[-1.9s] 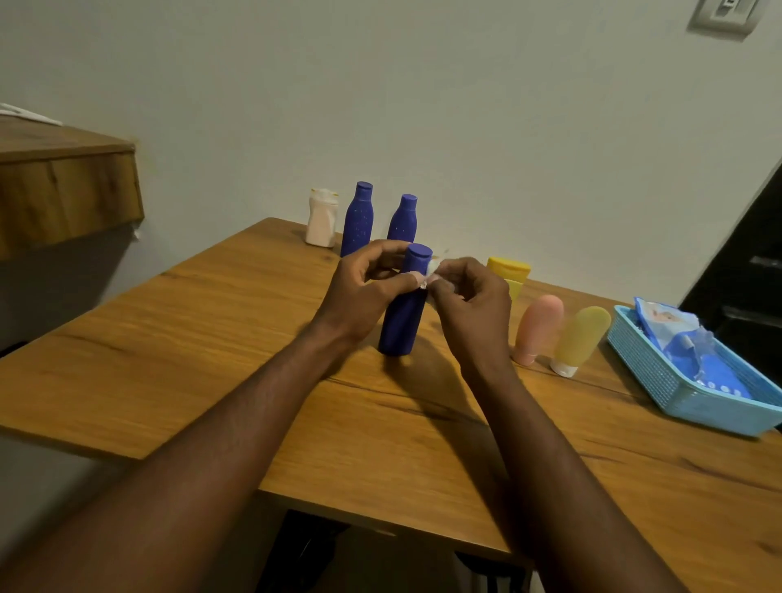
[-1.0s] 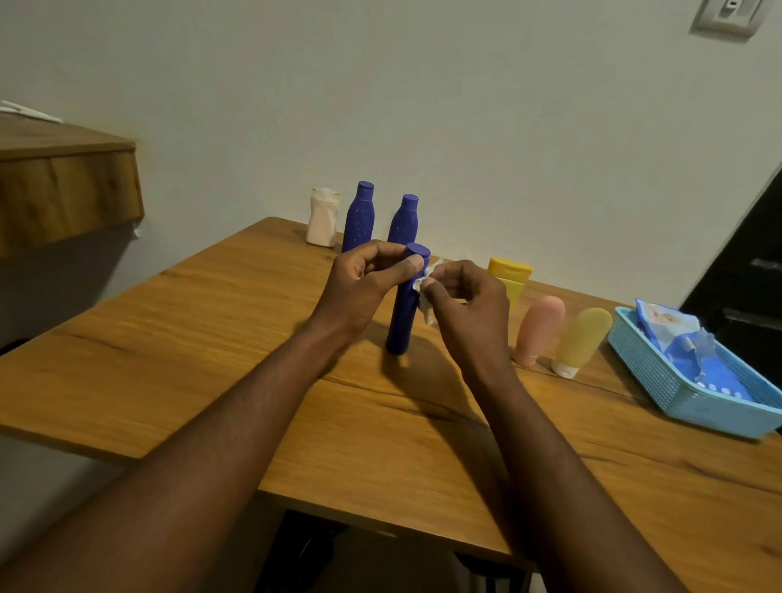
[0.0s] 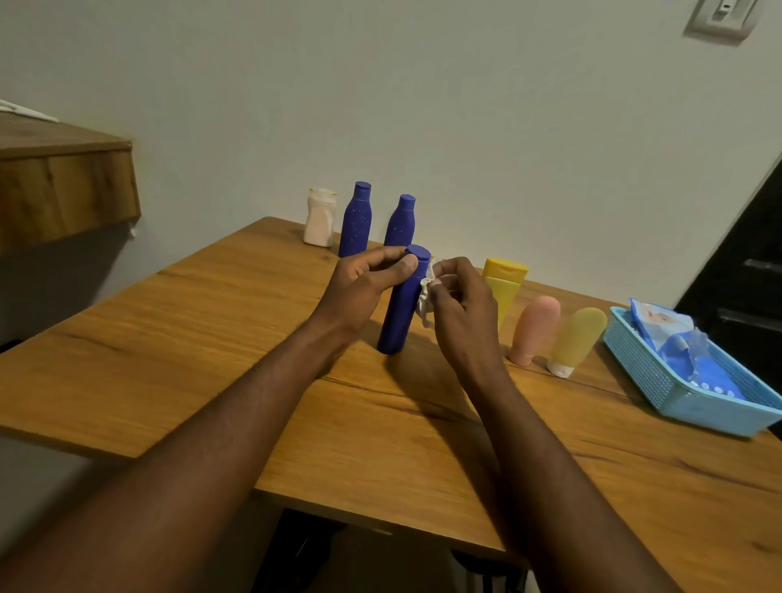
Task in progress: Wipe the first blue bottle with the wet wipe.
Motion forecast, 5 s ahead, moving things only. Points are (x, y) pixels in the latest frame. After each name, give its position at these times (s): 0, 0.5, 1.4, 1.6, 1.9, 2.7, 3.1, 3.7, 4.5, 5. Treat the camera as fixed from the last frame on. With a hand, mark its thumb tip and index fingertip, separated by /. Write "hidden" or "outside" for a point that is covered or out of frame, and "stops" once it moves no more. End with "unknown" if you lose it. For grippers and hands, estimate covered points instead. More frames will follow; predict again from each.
white wet wipe: (425, 293) (422, 293) (421, 294) (419, 295) (426, 297) (419, 302) (420, 300) (415, 297) (411, 297) (407, 340)
left hand: (405, 262)/(416, 257) (403, 258)/(411, 254) (408, 260)/(412, 243) (408, 260)/(414, 246) (403, 256)/(407, 246) (402, 257)/(403, 236) stops
right hand: (437, 277)/(431, 271) (434, 279)/(423, 275) (436, 279)/(424, 274) (431, 278)/(417, 274) (440, 278)/(428, 274) (433, 279)/(420, 275) (436, 281)/(422, 276) (430, 281)/(418, 276) (422, 273)/(423, 272) (416, 321)/(410, 318)

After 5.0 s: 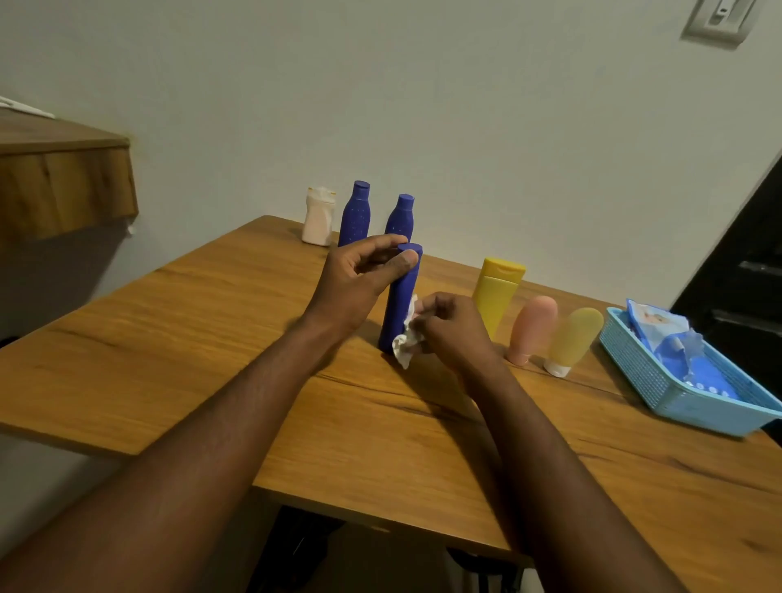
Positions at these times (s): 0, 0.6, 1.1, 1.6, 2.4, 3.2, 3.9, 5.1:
white wet wipe: (406, 339) (409, 341) (414, 339) (414, 320) (402, 339) (413, 323) (425, 277) (431, 275)
left hand: (405, 256)/(402, 239) (406, 258)/(402, 240) (412, 260)/(403, 238) (407, 259)/(385, 242) (410, 258)/(390, 244) (407, 261)/(410, 244) (407, 257)/(415, 248) (418, 265)/(415, 246)
right hand: (414, 320)/(409, 317) (417, 322)/(391, 317) (420, 316)/(398, 313) (407, 295)/(411, 288) (383, 334)/(399, 317) (418, 309)/(395, 306) (437, 273)/(431, 249) (424, 285)/(422, 244)

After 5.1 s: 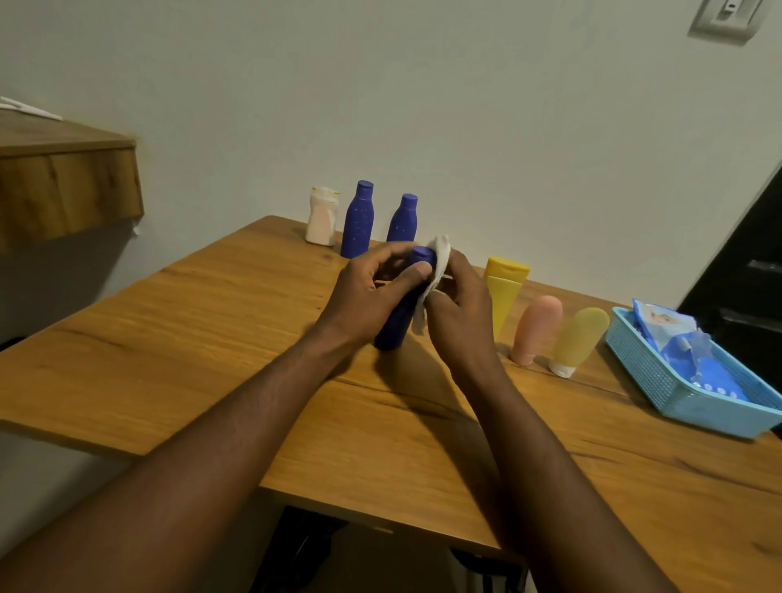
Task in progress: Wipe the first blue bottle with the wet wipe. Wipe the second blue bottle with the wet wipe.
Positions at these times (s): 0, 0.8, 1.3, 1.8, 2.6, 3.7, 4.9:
blue plastic bottle: (402, 308) (402, 293) (399, 298) (409, 301) (433, 295) (448, 286) (448, 286)
white wet wipe: (435, 275) (396, 331) (396, 350) (473, 273) (483, 263) (513, 249) (465, 169)
left hand: (422, 265)/(419, 246) (405, 256)/(406, 243) (405, 257)/(406, 240) (410, 257)/(411, 240) (439, 258)/(438, 240) (424, 249)/(427, 238) (410, 164)/(396, 210)
right hand: (428, 285)/(425, 244) (418, 312)/(402, 311) (412, 330)/(407, 324) (498, 263)/(490, 260) (513, 256)/(503, 243) (507, 255)/(538, 226) (466, 167)/(466, 156)

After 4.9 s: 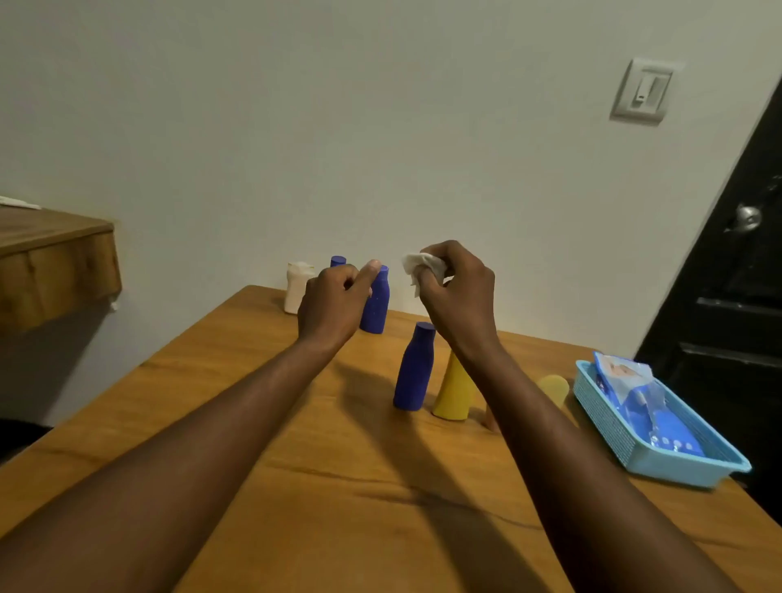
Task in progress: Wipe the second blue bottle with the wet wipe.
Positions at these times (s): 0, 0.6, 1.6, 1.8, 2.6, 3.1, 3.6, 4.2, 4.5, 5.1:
blue plastic bottle: (376, 302) (375, 308) (363, 393) (364, 425) (384, 424) (386, 425) (379, 439) (378, 447) (387, 432) (385, 438)
white wet wipe: (423, 267) (414, 258) (386, 342) (378, 396) (368, 491) (376, 463) (391, 457) (388, 449) (368, 492) (410, 442)
left hand: (374, 260)/(364, 300) (382, 282)/(381, 277) (368, 337)/(372, 321) (379, 361)/(376, 349) (409, 381)/(401, 355) (410, 372)/(408, 380) (404, 386)/(403, 363) (402, 380)/(405, 364) (413, 382)/(411, 377) (411, 380)/(409, 377)
right hand: (423, 266)/(422, 256) (417, 256)/(412, 249) (397, 354)/(385, 342) (382, 420)/(373, 392) (357, 512)/(361, 485) (372, 501)/(374, 463) (393, 497)/(393, 451) (392, 487)/(393, 445) (360, 520)/(367, 487) (395, 479)/(401, 439)

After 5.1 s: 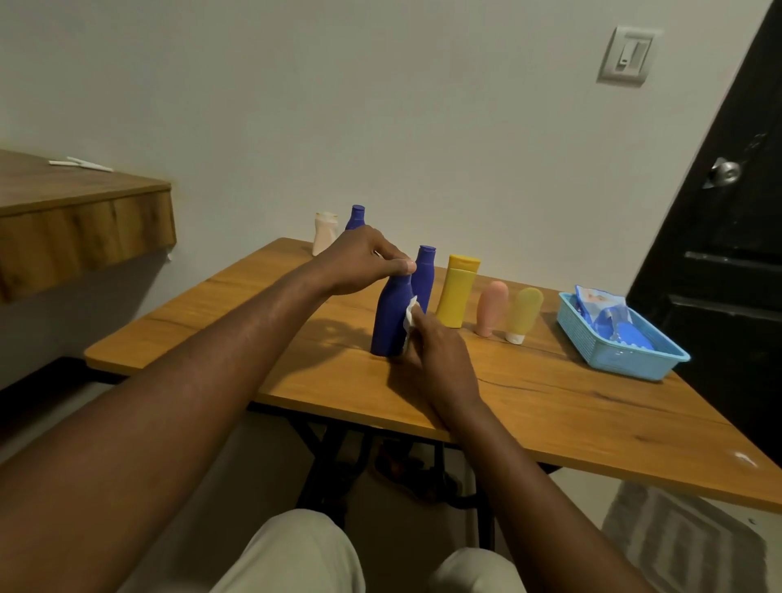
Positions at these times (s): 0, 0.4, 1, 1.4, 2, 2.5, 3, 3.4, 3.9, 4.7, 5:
white wet wipe: (411, 312) (409, 293) (416, 296) (417, 295) (406, 293) (409, 298) (408, 301) (377, 330) (374, 344) (408, 327) (406, 306)
right hand: (399, 336)/(404, 311) (404, 320)/(408, 288) (417, 302)/(406, 295) (420, 302)/(407, 299) (404, 310)/(407, 284) (401, 315)/(404, 291) (410, 307)/(405, 299) (375, 335)/(375, 329) (372, 349)/(374, 349) (407, 320)/(409, 323) (402, 317)/(412, 291)

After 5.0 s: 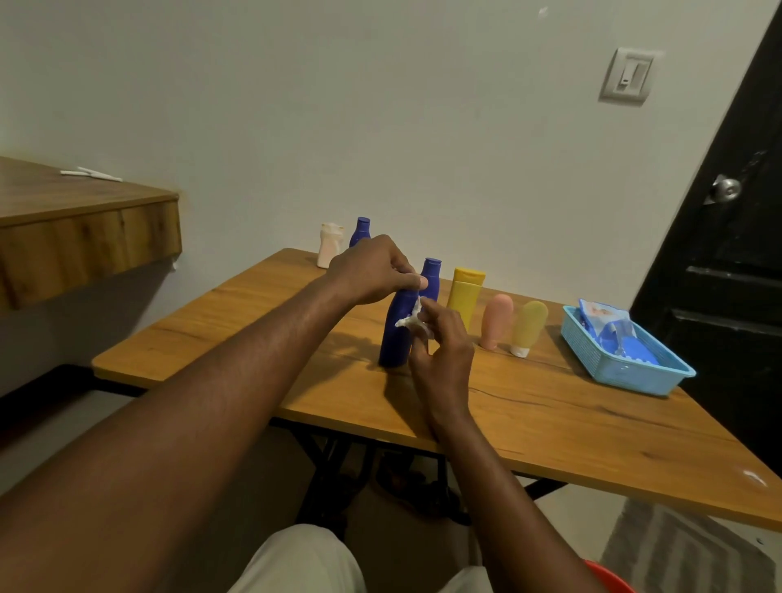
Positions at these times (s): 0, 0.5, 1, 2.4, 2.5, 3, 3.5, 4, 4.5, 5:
white wet wipe: (413, 319) (405, 318) (419, 332) (390, 363) (379, 365) (375, 371) (407, 360) (397, 362) (407, 343) (402, 352)
right hand: (409, 330)/(419, 304) (401, 331)/(406, 317) (418, 331)/(417, 328) (386, 363)/(388, 361) (378, 369)/(377, 366) (374, 375)/(374, 368) (407, 358)/(409, 345) (392, 362)/(394, 357) (416, 340)/(413, 338) (407, 349)/(405, 345)

